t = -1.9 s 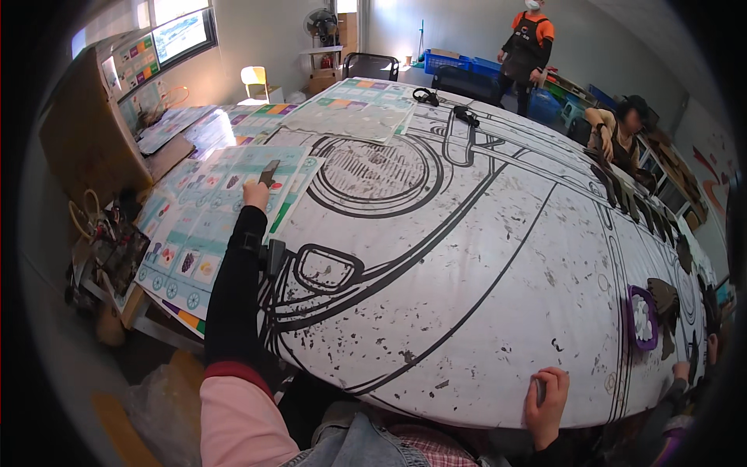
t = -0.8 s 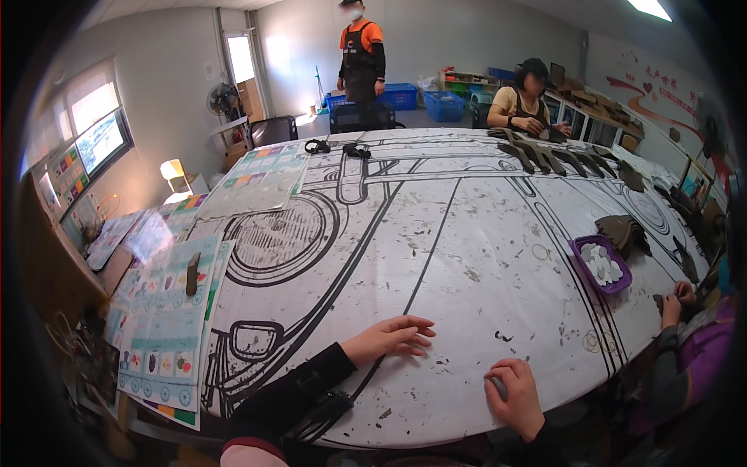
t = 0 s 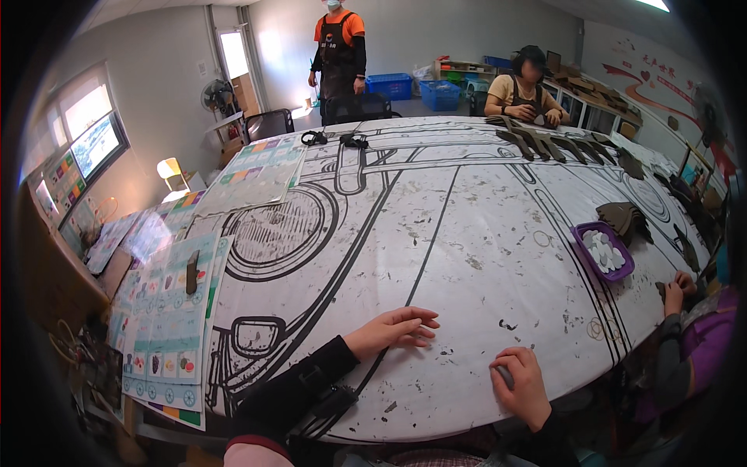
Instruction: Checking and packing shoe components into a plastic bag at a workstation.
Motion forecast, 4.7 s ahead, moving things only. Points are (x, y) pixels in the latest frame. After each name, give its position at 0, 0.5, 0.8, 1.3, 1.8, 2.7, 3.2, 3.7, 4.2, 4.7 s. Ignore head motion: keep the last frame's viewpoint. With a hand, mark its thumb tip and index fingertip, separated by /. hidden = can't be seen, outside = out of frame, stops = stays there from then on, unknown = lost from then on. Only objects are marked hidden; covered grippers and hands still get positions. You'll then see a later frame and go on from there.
small gray oval piece: (504, 376) (507, 377) (508, 373) (516, 365) (508, 366) (501, 364) (506, 365) (512, 361) stops
left hand: (419, 320)/(434, 315) (423, 326)/(437, 318) (357, 260)/(386, 250) (262, 237)/(292, 186) (405, 341)/(422, 321) (383, 298)/(397, 297) (391, 300)/(404, 297) (396, 299)/(413, 297) (404, 299)/(422, 297) (403, 298)/(420, 297)
right hand: (497, 375)/(499, 366) (499, 374)/(501, 367) (500, 371)/(501, 366) (504, 373)/(514, 347) (498, 369)/(502, 356) (495, 366)/(498, 353) (499, 365)/(503, 353) (506, 364)/(506, 350) (511, 360)/(511, 346) (509, 356)/(512, 343)

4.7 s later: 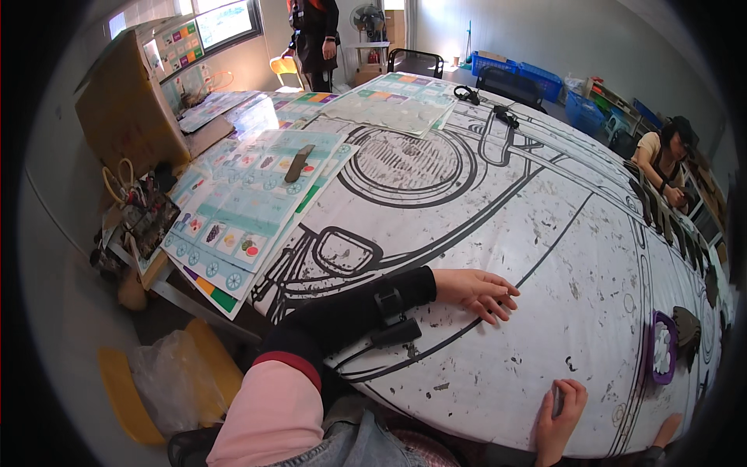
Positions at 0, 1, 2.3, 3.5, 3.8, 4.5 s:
left hand: (506, 288)/(516, 295) (505, 289)/(514, 295) (511, 292)/(516, 296) (493, 431)/(509, 428) (502, 437)/(517, 431) (500, 363)/(514, 362)
right hand: (554, 393)/(563, 383) (553, 394)/(561, 382) (553, 396)/(560, 383) (552, 392)/(557, 379) (554, 400)/(560, 387) (540, 397)/(547, 391)

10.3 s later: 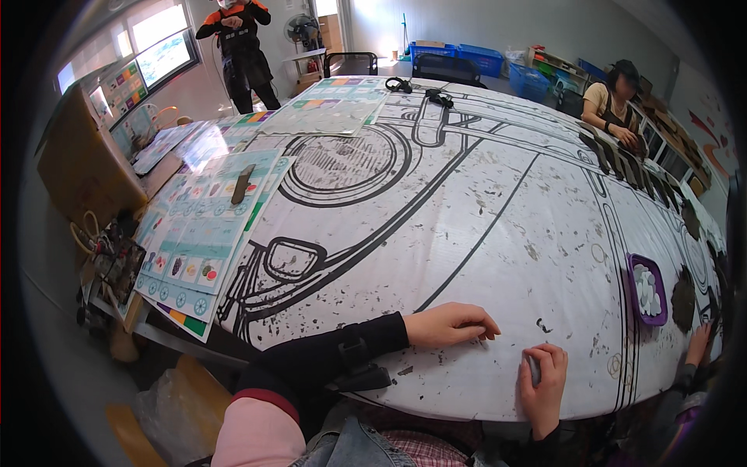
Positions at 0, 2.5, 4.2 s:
right hand: (528, 366)/(533, 355) (527, 367)/(531, 356) (528, 452)/(537, 442)

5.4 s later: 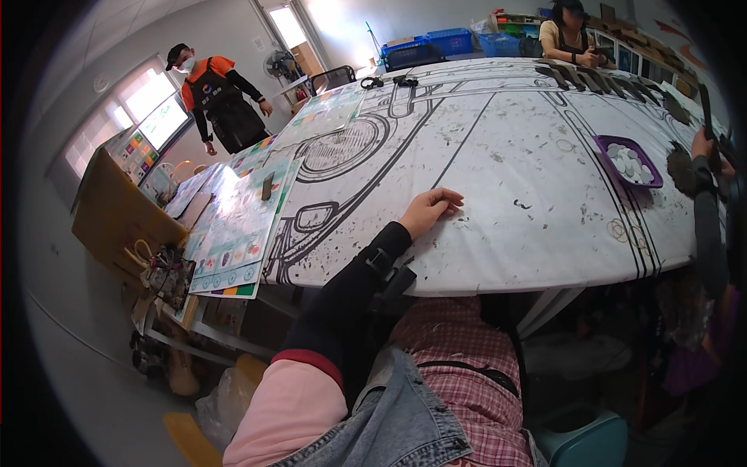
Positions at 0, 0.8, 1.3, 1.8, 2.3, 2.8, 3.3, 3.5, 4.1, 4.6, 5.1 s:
left hand: (446, 202)/(460, 199) (449, 202)/(462, 198) (449, 202)/(462, 198) (449, 202)/(464, 198) (449, 202)/(463, 198) (452, 199)/(465, 196) (458, 200)/(470, 196) (457, 201)/(469, 197) (457, 198)/(469, 195) (458, 198)/(469, 194) (261, 273)/(260, 259)
right hand: (553, 415)/(558, 406) (549, 417)/(553, 410) (547, 418)/(550, 412) (546, 418)/(549, 413) (545, 418)/(547, 413) (572, 384)/(573, 379) (541, 332)/(539, 317) (500, 300)/(503, 267) (507, 290)/(500, 261) (509, 289)/(501, 262) (496, 297)/(491, 263)

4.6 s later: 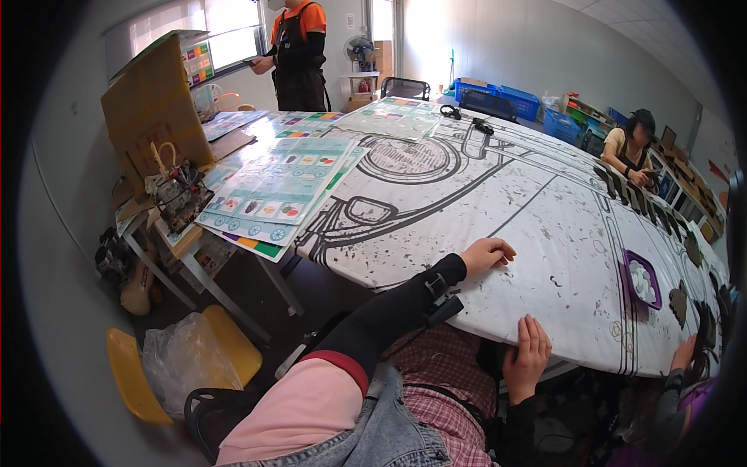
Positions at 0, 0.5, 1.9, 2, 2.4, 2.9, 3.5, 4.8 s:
clear plastic bag: (187, 358) (187, 358) (199, 364) (198, 366) (161, 331) (121, 274) (254, 246) (596, 200)
left hand: (503, 254)/(512, 254) (298, 241)/(302, 227) (215, 404)/(214, 400) (224, 413)/(224, 411) (141, 318)/(139, 307) (112, 249)/(102, 229) (321, 293)/(345, 255) (442, 275)/(462, 250)
right hand: (519, 347)/(525, 322) (510, 349)/(520, 320) (459, 305)/(449, 270) (457, 304)/(448, 269) (457, 303)/(448, 269) (446, 312)/(440, 273) (312, 302)/(308, 272) (635, 221)/(631, 215)

